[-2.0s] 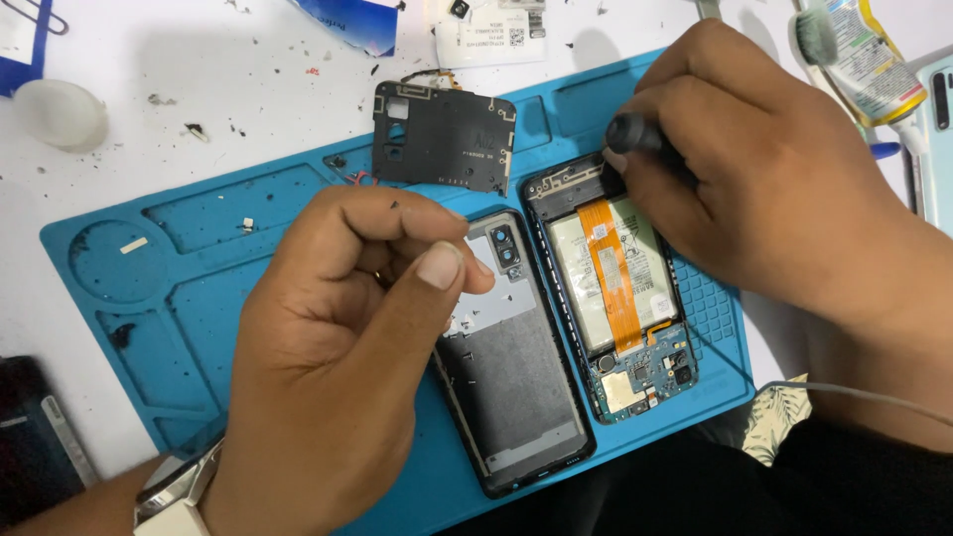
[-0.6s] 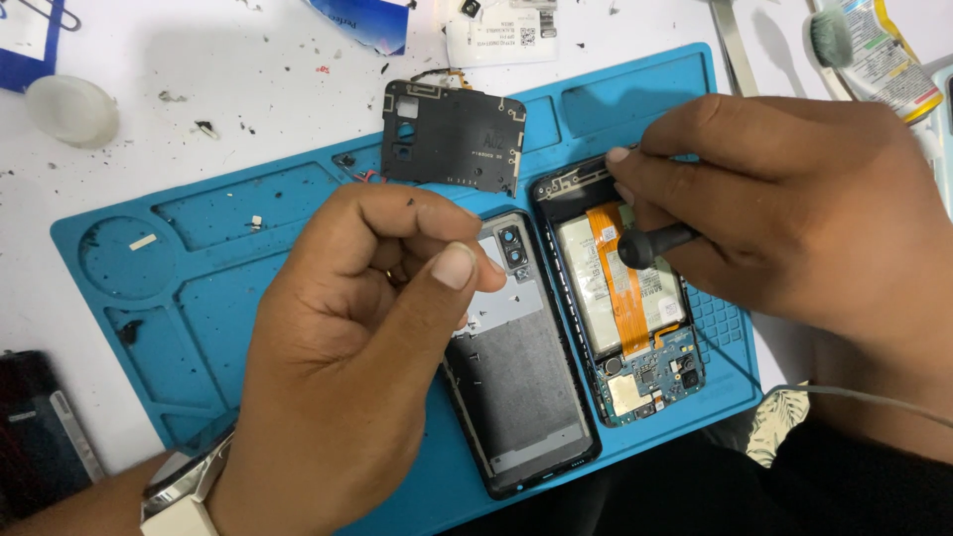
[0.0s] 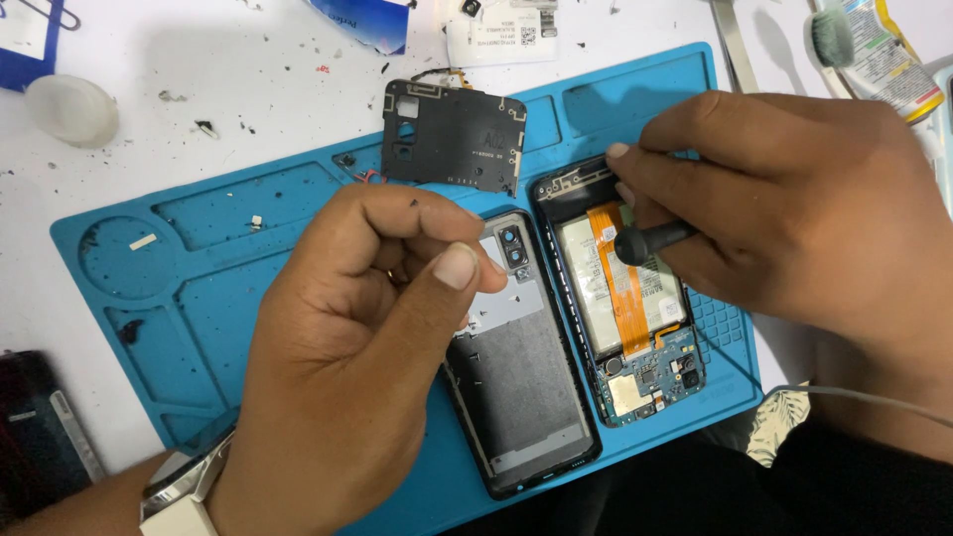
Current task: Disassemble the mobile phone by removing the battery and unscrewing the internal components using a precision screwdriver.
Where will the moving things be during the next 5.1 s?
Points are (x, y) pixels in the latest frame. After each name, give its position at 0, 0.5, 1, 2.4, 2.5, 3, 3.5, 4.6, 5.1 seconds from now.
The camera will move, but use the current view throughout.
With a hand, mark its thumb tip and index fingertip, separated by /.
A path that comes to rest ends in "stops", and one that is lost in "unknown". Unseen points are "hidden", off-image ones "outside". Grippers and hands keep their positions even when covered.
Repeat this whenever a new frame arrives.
black and yellow precision screwdriver: (663, 237) (672, 222) (686, 207) (869, 106) (812, 97) (859, 80) (844, 84) (834, 127) (808, 117)
left hand: (459, 251)/(478, 246) (462, 252)/(474, 242) (463, 256)/(472, 241) (464, 254)/(477, 246) (462, 254)/(477, 243) (462, 252)/(479, 243) (462, 254)/(476, 242) (464, 255)/(480, 245) (460, 286)/(482, 248)
right hand: (643, 186)/(624, 159) (652, 173)/(622, 160) (657, 174)/(620, 163) (885, 76)/(782, 62) (912, 46)/(805, 59) (841, 48)/(792, 76) (815, 62)/(780, 67) (780, 151)/(724, 95) (736, 153)/(708, 114)

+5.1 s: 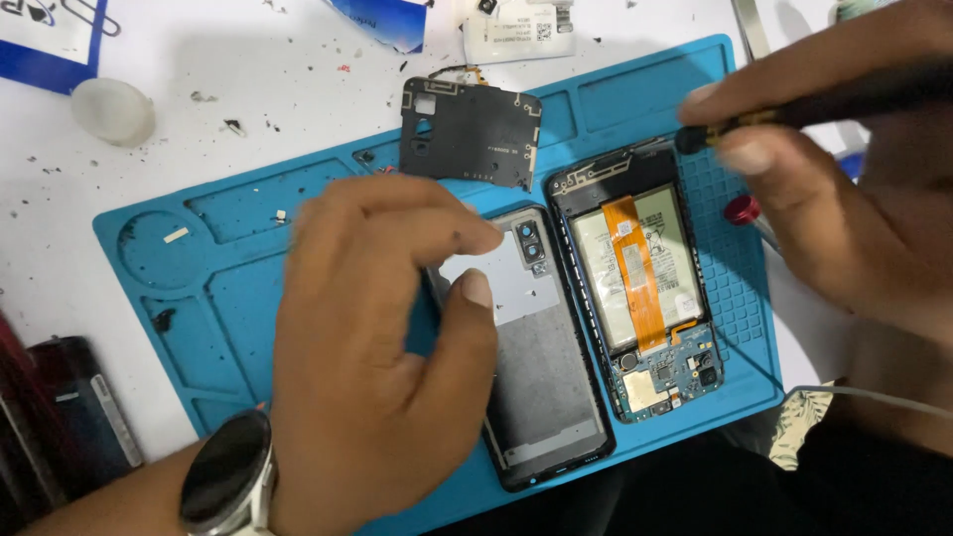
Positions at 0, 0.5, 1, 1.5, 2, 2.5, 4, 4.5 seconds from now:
black and yellow precision screwdriver: (819, 109) (816, 116) (822, 104) (809, 121) (819, 119) (820, 109) (647, 326) (647, 342)
left hand: (466, 278)/(487, 240) (449, 306)/(449, 299) (438, 278)/(454, 304) (431, 305)/(489, 309) (494, 278)/(507, 296) (480, 286)/(516, 294) (528, 297)/(509, 218) (534, 297)/(506, 214)
right hand: (745, 146)/(718, 107) (752, 148)/(753, 92) (762, 155)/(718, 71) (743, 148)/(725, 88) (700, 160)/(781, 43) (693, 156)/(799, 39) (618, 311)/(586, 258) (622, 323)/(573, 274)

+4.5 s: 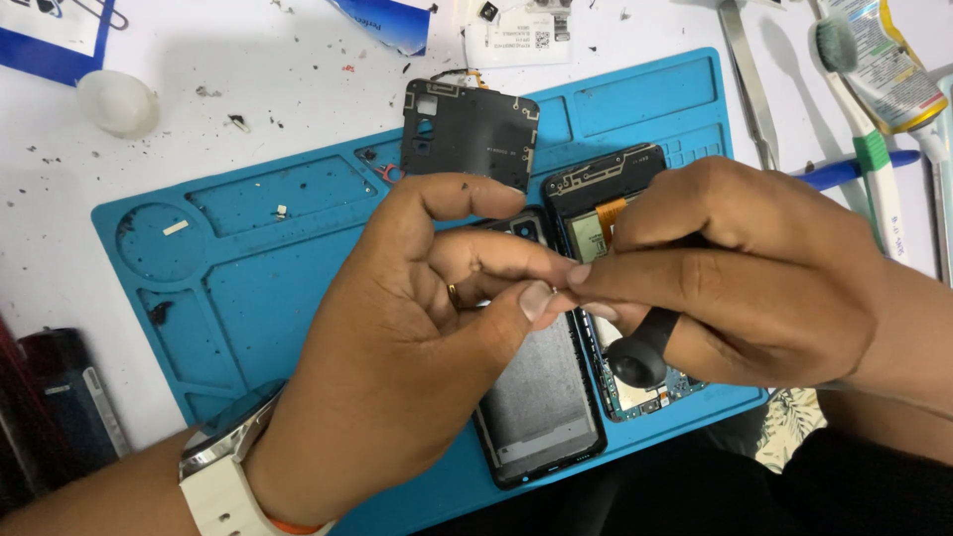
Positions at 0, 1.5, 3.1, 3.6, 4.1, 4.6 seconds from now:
black and yellow precision screwdriver: (652, 335) (638, 281) (823, 73) (725, 125) (666, 170) (671, 214)
tiny silver screw: (554, 290) (561, 266) hidden hidden hidden hidden
left hand: (547, 289)/(519, 211) (531, 296)/(524, 202) (510, 282)/(487, 174) (512, 278)/(491, 173) stops
right hand: (628, 317)/(582, 270) (619, 274)/(584, 247) (776, 96)/(794, 69) (699, 160)/(714, 131) (642, 193)/(642, 174) (690, 195)/(641, 178)

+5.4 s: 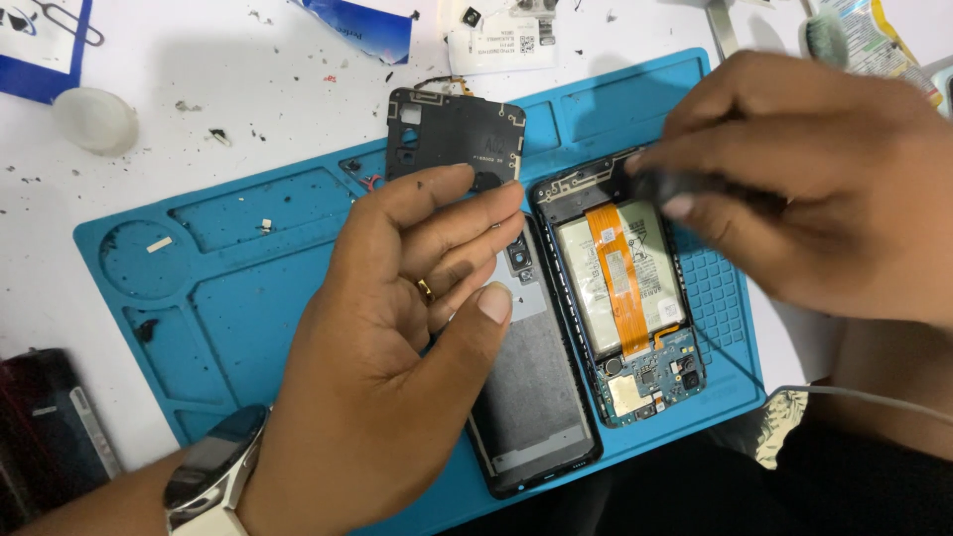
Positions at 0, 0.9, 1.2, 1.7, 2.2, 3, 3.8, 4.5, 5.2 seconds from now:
black and yellow precision screwdriver: (692, 186) (823, 117) (819, 119) (789, 187) (773, 197) (763, 201) (764, 181) (794, 175) (851, 126)
left hand: (491, 292)/(468, 184) (501, 292)/(493, 208) (501, 291)/(492, 209) (505, 294)/(499, 216) (509, 297)/(503, 224) (505, 281)/(500, 212) (483, 270)/(491, 207) (487, 277)/(491, 208) (492, 277)/(491, 206)
right hand: (674, 182)/(642, 160) (742, 155)/(706, 123) (738, 159)/(699, 137) (736, 233)/(723, 154) (720, 238)/(800, 168) (723, 248)/(810, 195) (734, 213)/(709, 175) (743, 217)/(811, 111) (791, 178)/outside

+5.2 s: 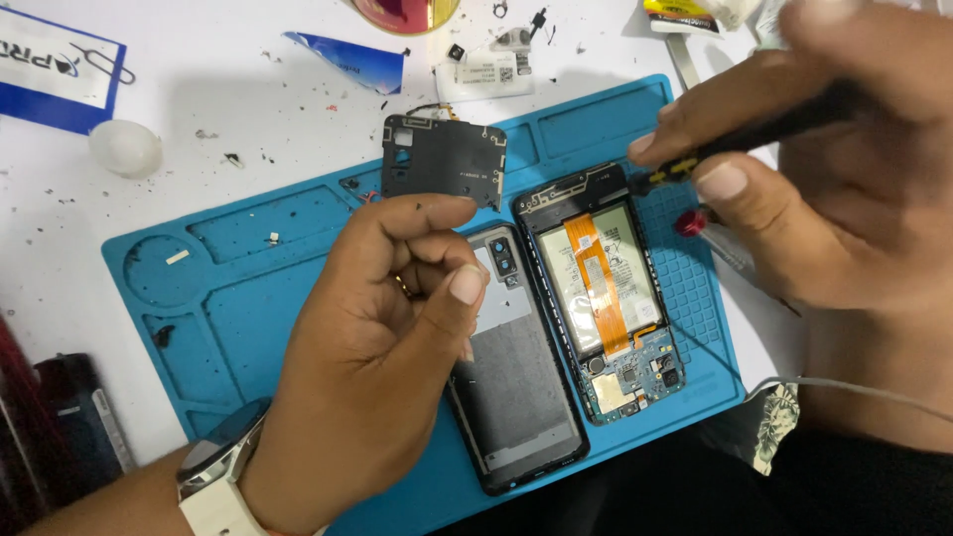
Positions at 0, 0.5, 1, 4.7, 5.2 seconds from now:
left hand: (471, 273)/(471, 213) (465, 270)/(472, 204) (464, 274)/(471, 208) (491, 289)/(502, 246) (490, 287)/(507, 253)

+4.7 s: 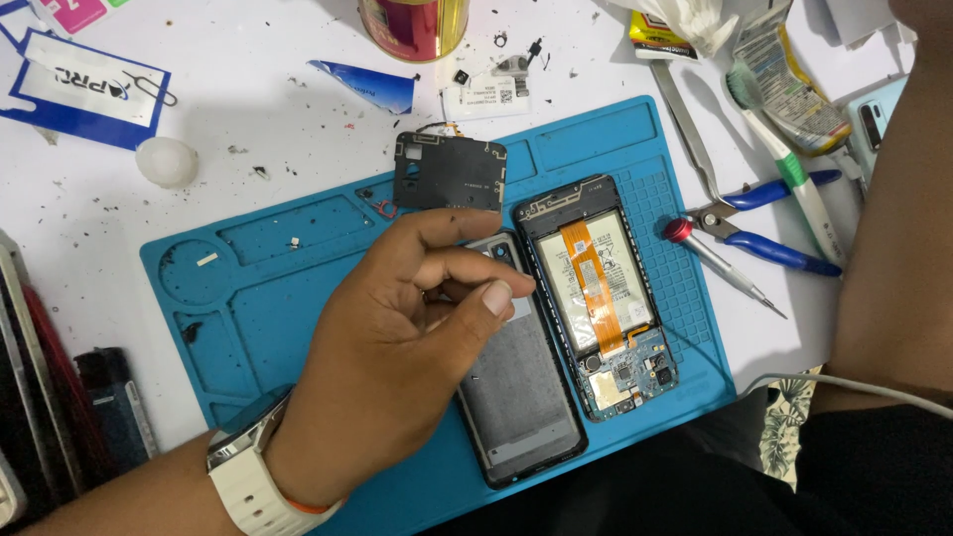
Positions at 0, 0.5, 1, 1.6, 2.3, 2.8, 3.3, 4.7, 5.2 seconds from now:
black and yellow precision screwdriver: hidden hidden (816, 52) (683, 133) (616, 157) (626, 175) (628, 187) (704, 116) (707, 115)
left hand: (500, 289)/(509, 251) (499, 287)/(513, 258) (500, 286)/(507, 248) (501, 284)/(501, 226) stops

